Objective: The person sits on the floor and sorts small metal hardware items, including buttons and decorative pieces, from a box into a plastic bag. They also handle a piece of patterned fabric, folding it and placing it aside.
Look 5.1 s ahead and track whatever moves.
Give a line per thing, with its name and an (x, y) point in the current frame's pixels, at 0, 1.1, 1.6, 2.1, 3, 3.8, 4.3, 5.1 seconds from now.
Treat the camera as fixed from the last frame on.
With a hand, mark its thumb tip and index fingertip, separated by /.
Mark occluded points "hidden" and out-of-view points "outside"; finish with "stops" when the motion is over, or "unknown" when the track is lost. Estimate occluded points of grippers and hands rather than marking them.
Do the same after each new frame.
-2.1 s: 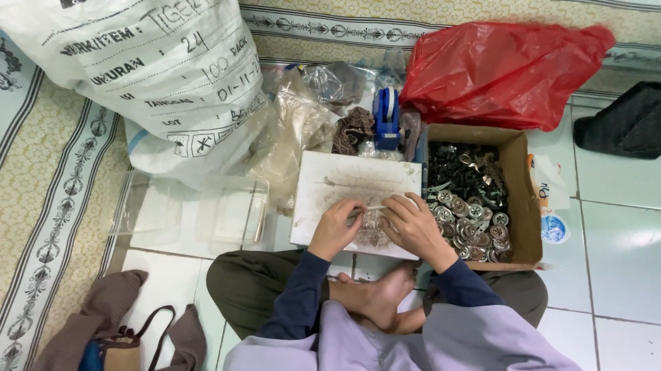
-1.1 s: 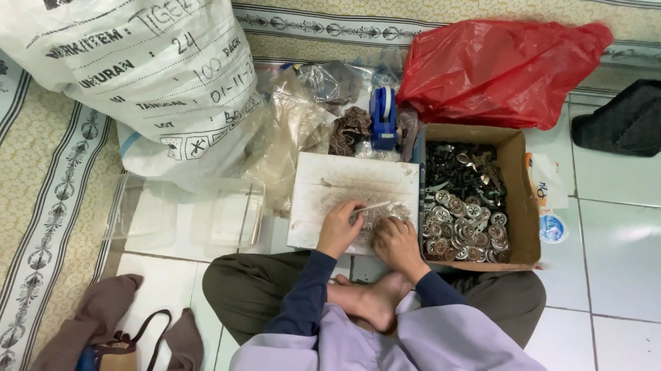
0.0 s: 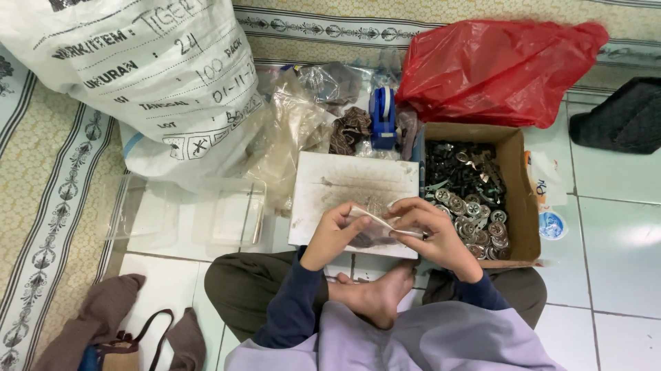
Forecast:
small clear plastic bag of metal buttons: (378, 229) (376, 228) (380, 226) (371, 231) (373, 215) (350, 200) stops
left hand: (373, 219)/(376, 217) (380, 222)/(378, 214) (380, 223)/(379, 215) (360, 217)/(367, 219) (365, 204)/(369, 200) (339, 196)/(339, 196) stops
right hand: (391, 231)/(394, 224) (399, 217)/(394, 210) (401, 215)/(398, 208) (402, 225)/(392, 229) (387, 210)/(385, 203) (392, 139)/(395, 134) (390, 133)/(393, 133) (391, 136)/(394, 139)

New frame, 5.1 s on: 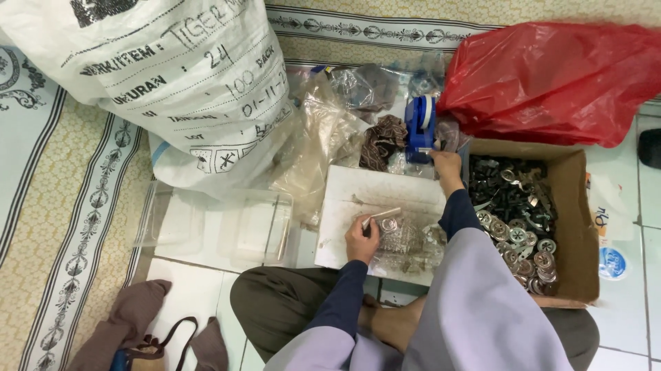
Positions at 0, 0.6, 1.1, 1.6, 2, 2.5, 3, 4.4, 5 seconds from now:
small clear plastic bag of metal buttons: (385, 225) (385, 223) (385, 222) (384, 224) (380, 223) (401, 265) (409, 278) (287, 275) (270, 233)
left hand: (372, 219)/(371, 218) (372, 218)/(370, 218) (372, 219)/(371, 219) (371, 218)/(369, 217) (362, 217)/(363, 217) (395, 242)/(398, 243) (400, 258)/(403, 255) (303, 264)/(303, 262) (269, 243)/(271, 244)
right hand: (428, 150)/(431, 153) (424, 161)/(429, 163) (427, 163)/(427, 166) (431, 183)/(432, 179) (415, 250)/(416, 246) (414, 250)/(413, 246) (416, 259)/(417, 255) (308, 271)/(303, 255) (280, 225)/(276, 226)

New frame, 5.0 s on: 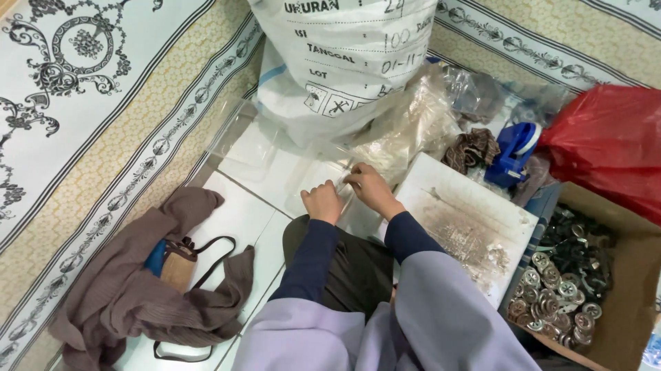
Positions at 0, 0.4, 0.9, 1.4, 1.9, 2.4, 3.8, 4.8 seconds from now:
small clear plastic bag of metal buttons: (344, 185) (347, 195) (357, 192) (346, 203) stops
left hand: (332, 195)/(333, 197) (357, 212)/(340, 194) (359, 203)/(348, 184) (413, 216)/(411, 195) (472, 248)/(476, 216) (462, 222)/(463, 196) (442, 203)/(443, 188) (462, 167)/(462, 151)
right hand: (351, 183)/(346, 182) (357, 188)/(345, 184) (365, 189)/(356, 182) (417, 210)/(417, 193) (526, 266)/(521, 246) (500, 234)/(500, 214) (477, 228)/(474, 211) (464, 160)/(461, 156)

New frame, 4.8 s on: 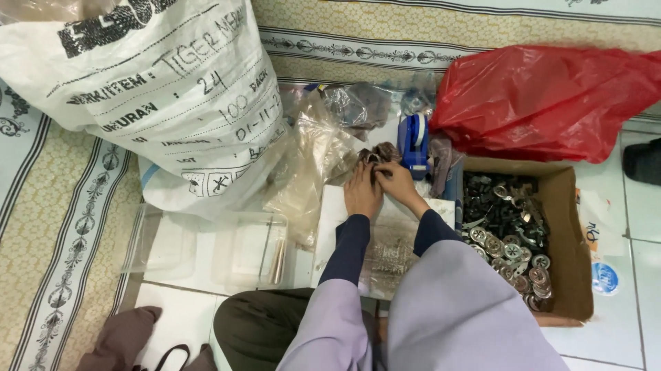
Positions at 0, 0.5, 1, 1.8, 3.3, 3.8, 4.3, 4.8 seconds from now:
brown patterned fabric: (379, 159) (381, 198) (398, 223) (411, 233) (415, 259) (413, 248) (412, 244) (420, 248)
left hand: (376, 180)/(371, 164) (363, 207)/(363, 213) (351, 203)/(360, 207) (377, 182)/(377, 195) (419, 228)/(413, 230) (413, 212)/(412, 217) (410, 203)/(409, 198) (431, 218)/(416, 208)
right hand: (376, 172)/(373, 168) (402, 189)/(404, 197) (443, 211)/(436, 212) (453, 239)/(451, 237) (424, 218)/(415, 229) (423, 221)/(443, 243) (442, 246)/(433, 219) (452, 235)/(447, 244)

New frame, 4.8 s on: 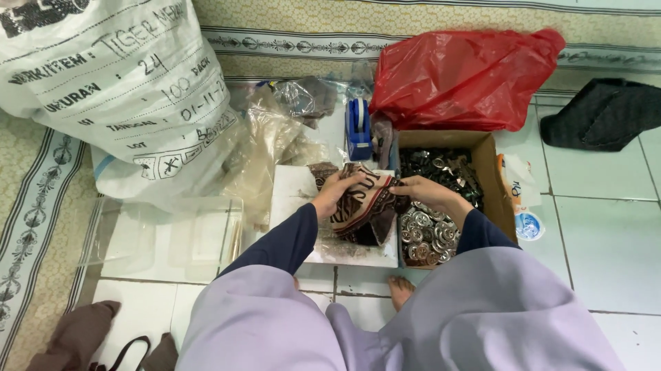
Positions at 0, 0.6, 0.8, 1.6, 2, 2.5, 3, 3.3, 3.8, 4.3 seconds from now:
left hand: (367, 175)/(359, 174) (360, 173)/(351, 174) (348, 150)/(342, 157) (358, 171)/(359, 179) (350, 162)/(335, 168) (346, 168)/(340, 169) (355, 157)/(335, 168) (347, 150)/(349, 157) (350, 174)/(335, 175) (338, 183)/(333, 179)
right hand: (386, 189)/(385, 198) (366, 178)/(367, 182) (371, 158)/(375, 161) (349, 177)/(349, 173) (355, 166)/(356, 168) (360, 161)/(362, 167) (356, 165)/(356, 172) (348, 157)/(350, 170) (355, 171)/(359, 182) (357, 172)/(355, 176)

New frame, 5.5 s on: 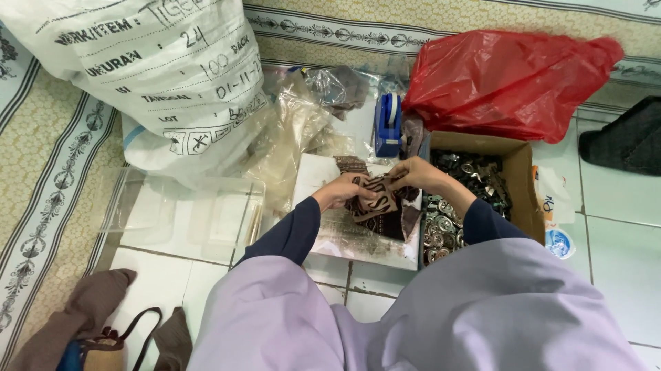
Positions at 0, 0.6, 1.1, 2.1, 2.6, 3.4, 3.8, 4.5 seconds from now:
brown patterned fabric: (379, 199) (379, 197) (376, 196) (376, 201) (372, 200) (348, 142) (351, 147) (351, 147)
left hand: (380, 194)/(373, 179) (379, 175)/(372, 179) (372, 163)/(356, 179) (373, 179)/(356, 176) (370, 198)/(366, 199) (352, 146)/(345, 127) (439, 165)/(441, 138) (447, 255)/(457, 235)
right hand: (386, 190)/(385, 181) (382, 176)/(393, 181) (374, 179)/(377, 181) (379, 191)/(383, 178) (380, 200)/(378, 189) (371, 143)/(363, 129) (443, 154)/(439, 141) (463, 270)/(467, 241)

